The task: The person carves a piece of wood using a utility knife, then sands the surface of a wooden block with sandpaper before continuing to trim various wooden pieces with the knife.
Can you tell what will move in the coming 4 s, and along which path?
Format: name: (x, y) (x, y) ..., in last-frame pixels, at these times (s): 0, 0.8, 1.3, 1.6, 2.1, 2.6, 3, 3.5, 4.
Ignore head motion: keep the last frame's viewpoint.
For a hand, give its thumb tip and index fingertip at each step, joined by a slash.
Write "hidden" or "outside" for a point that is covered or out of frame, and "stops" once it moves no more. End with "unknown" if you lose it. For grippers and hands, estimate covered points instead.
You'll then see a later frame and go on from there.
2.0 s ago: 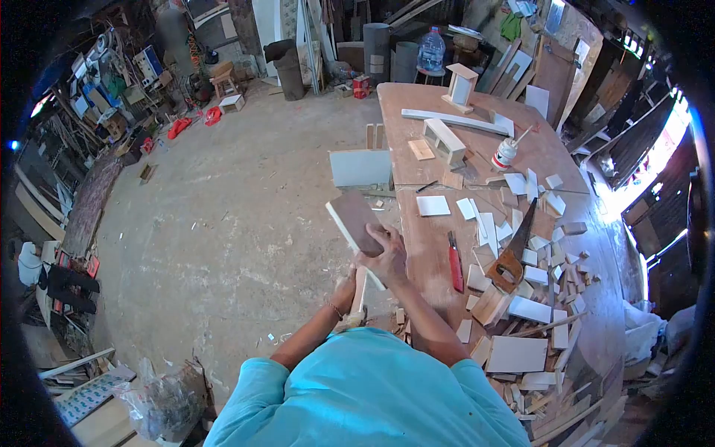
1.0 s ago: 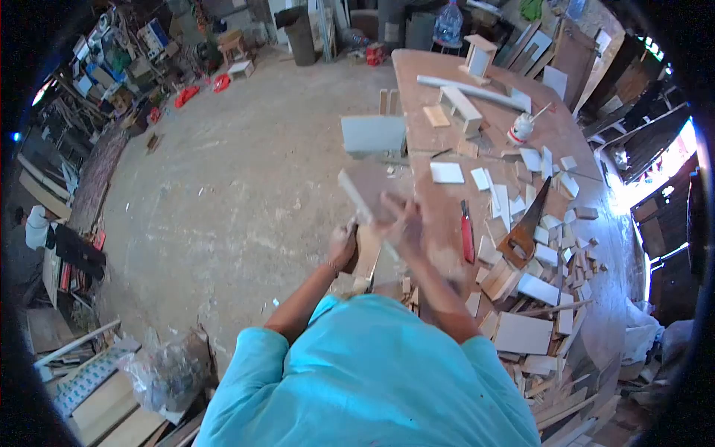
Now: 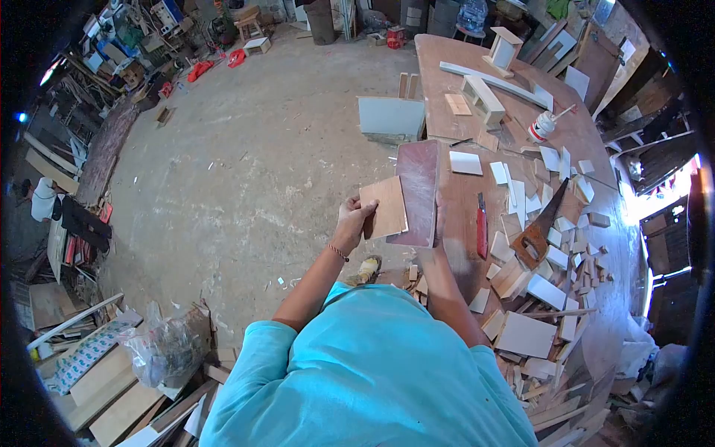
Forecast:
long sanding block: (418, 193) (393, 177) (389, 182) (391, 185) (380, 193) (369, 202) (389, 188) (366, 187) (312, 152)
small square plywood piece: (384, 208) (378, 237) (375, 236) (370, 226) (374, 235) (377, 236) (379, 237) (371, 237) hidden
left hand: (376, 202)/(369, 197) (372, 211)/(368, 228) (371, 212)/(369, 221) (369, 203)/(373, 216) (375, 205)/(389, 214) (382, 210)/(391, 211) (386, 217)/(394, 228) (383, 211)/(395, 221) (343, 172)/(354, 176)
right hand: (439, 193)/(415, 183) (388, 203)/(402, 176) (386, 204)/(402, 178) (389, 211)/(406, 181) (381, 218)/(393, 189) (379, 223)/(389, 192) (387, 213)/(401, 185) (372, 214)/(382, 185) (330, 178)/(330, 150)

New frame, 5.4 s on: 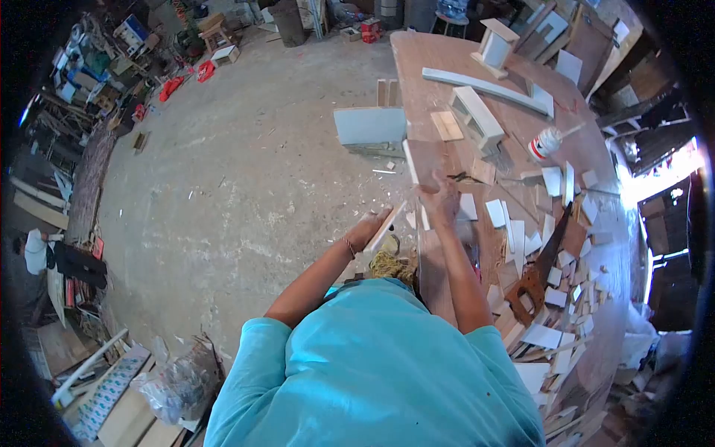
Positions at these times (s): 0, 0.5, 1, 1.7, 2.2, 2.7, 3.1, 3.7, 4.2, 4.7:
long sanding block: (426, 177) (477, 211) (479, 221) (477, 218) (437, 218) (442, 232) (437, 248) stops
small square plywood piece: (385, 227) (409, 223) (399, 237) (418, 235) (400, 230) (427, 226) (446, 229) stops
red utility knife: (476, 268) (476, 268) (476, 268) (476, 268) (476, 268) (476, 268) (469, 275) (459, 264) stops
left hand: (388, 214)/(386, 222) (409, 221)/(414, 231) (400, 235)/(408, 241) (415, 230)/(415, 227) (400, 223)/(394, 219) (429, 222)/(424, 214) (442, 223)/(444, 216) (444, 230)/(445, 217) stops
right hand: (417, 191)/(434, 171) (468, 208)/(483, 201) (424, 232)/(425, 222) (463, 229)/(488, 218) (428, 242)/(458, 222) (432, 249)/(455, 236) (471, 287)/(480, 277) (457, 268)/(461, 264) (452, 267)/(455, 269) (460, 267)/(456, 268)

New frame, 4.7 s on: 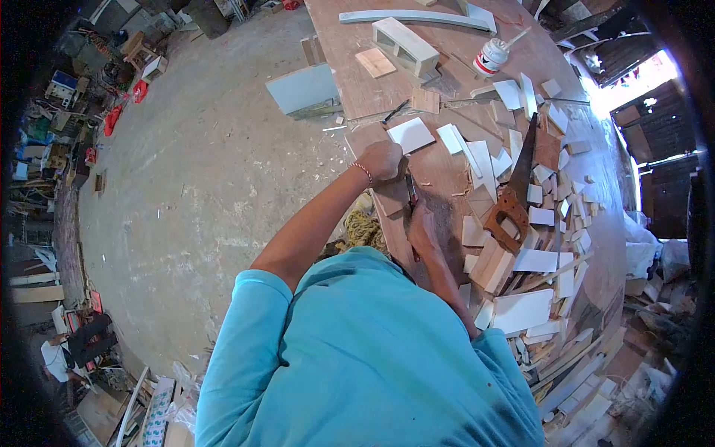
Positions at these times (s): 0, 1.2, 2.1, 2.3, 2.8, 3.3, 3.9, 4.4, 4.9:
small square plywood piece: (391, 173) (395, 173) (398, 185) (400, 189) (393, 171) (395, 173) (397, 174) (396, 188) (393, 173)
left hand: (390, 164)/(389, 161) (400, 166)/(394, 164) (407, 171)/(400, 171) (404, 175)/(399, 173) (392, 165)/(389, 163) (393, 165)/(391, 162) (397, 168)/(394, 165) (397, 176)/(396, 172) (397, 164)/(393, 161)
right hand: (418, 205)/(416, 207) (412, 202)/(417, 201) (410, 201)/(413, 197) (404, 197)/(409, 187) (409, 199)/(412, 200) (406, 200)/(407, 199) (403, 204)/(408, 199) (406, 201)/(411, 196) (403, 197)/(408, 200)

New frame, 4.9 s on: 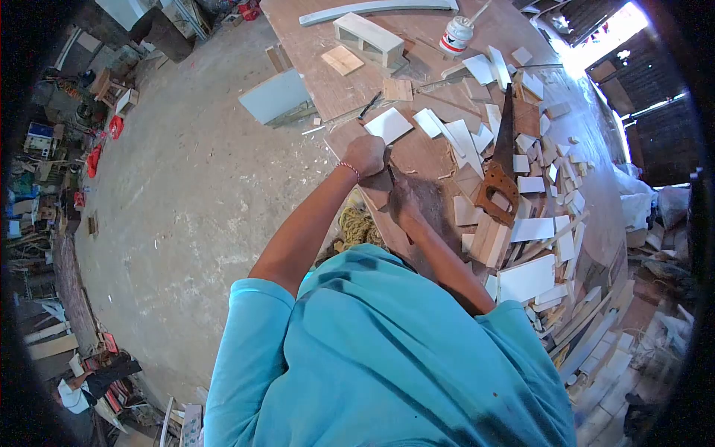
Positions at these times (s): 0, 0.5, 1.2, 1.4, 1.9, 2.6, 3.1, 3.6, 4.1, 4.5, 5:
small square plywood piece: (377, 168) (382, 189) (379, 169) (383, 186) (375, 159) (368, 157) (372, 163) (346, 161) (348, 167) (357, 166) (354, 164)
red utility knife: (395, 196) (397, 202) (395, 190) (395, 198) (393, 190) (401, 191) (389, 187) (406, 185) (400, 189) (401, 175) (396, 177)
left hand: (378, 158)/(374, 156) (383, 174)/(381, 172) (379, 161)/(374, 158) (383, 173)/(381, 170) (376, 152)/(369, 152) (366, 149)/(361, 148) (370, 156)/(366, 154) (347, 160)/(342, 148) (345, 157)/(341, 144) (360, 164)/(356, 156) (342, 159)/(340, 150)
right hand: (390, 189)/(395, 191) (389, 183)/(390, 184) (391, 188)/(395, 184) (384, 182)/(388, 177) (391, 185)/(397, 188) (396, 184)/(399, 184) (390, 177)/(383, 185) (396, 178)/(405, 176) (388, 185)/(398, 179) (384, 173)/(390, 165) (379, 176)/(387, 171)

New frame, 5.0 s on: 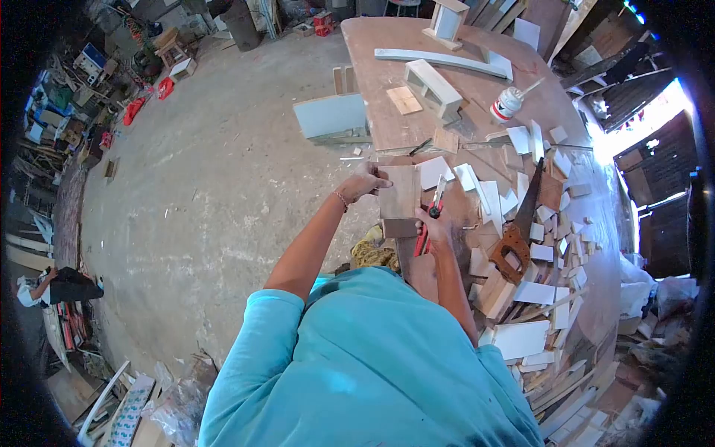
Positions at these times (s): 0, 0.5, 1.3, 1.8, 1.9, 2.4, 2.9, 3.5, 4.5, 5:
left hand: (391, 184)/(390, 177) (397, 179)/(399, 157) (400, 183)/(407, 178) (399, 186)/(405, 180) (397, 187)/(402, 180) (400, 186)/(404, 178) (399, 186)/(402, 181) (405, 192)/(405, 187) stops
right hand: (417, 210)/(424, 207) (413, 204)/(420, 199) (416, 219)/(419, 222) (421, 219)/(420, 224) (424, 216)/(420, 225) (427, 208)/(422, 218) stops

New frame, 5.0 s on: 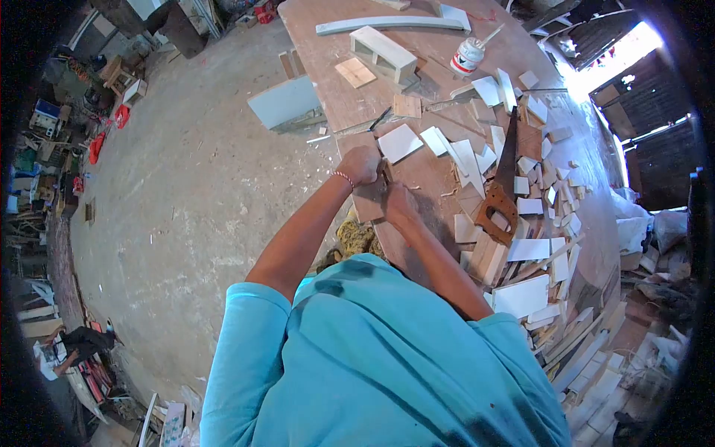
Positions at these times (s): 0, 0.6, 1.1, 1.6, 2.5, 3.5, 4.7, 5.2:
small square plywood piece: (372, 174) (371, 171) (370, 169) (354, 171) (348, 170) (352, 169) (352, 167) (359, 167)
red utility knife: (391, 192) (397, 205) (412, 202) (398, 188) (392, 196) (392, 200) (364, 212) (388, 208)
left hand: (367, 173)/(367, 168) (367, 169)/(367, 164) (363, 166)/(366, 159) (359, 172)/(356, 161) (350, 172)/(344, 157) (351, 171)/(346, 155) (354, 167)/(346, 153) (359, 170)/(359, 156)
right hand: (389, 192)/(394, 195) (391, 206)/(396, 206) (405, 196)/(412, 194) (390, 186)/(396, 181) (382, 197)/(383, 192) (384, 198)/(385, 195) (355, 213)/(355, 205) (380, 201)/(383, 202)

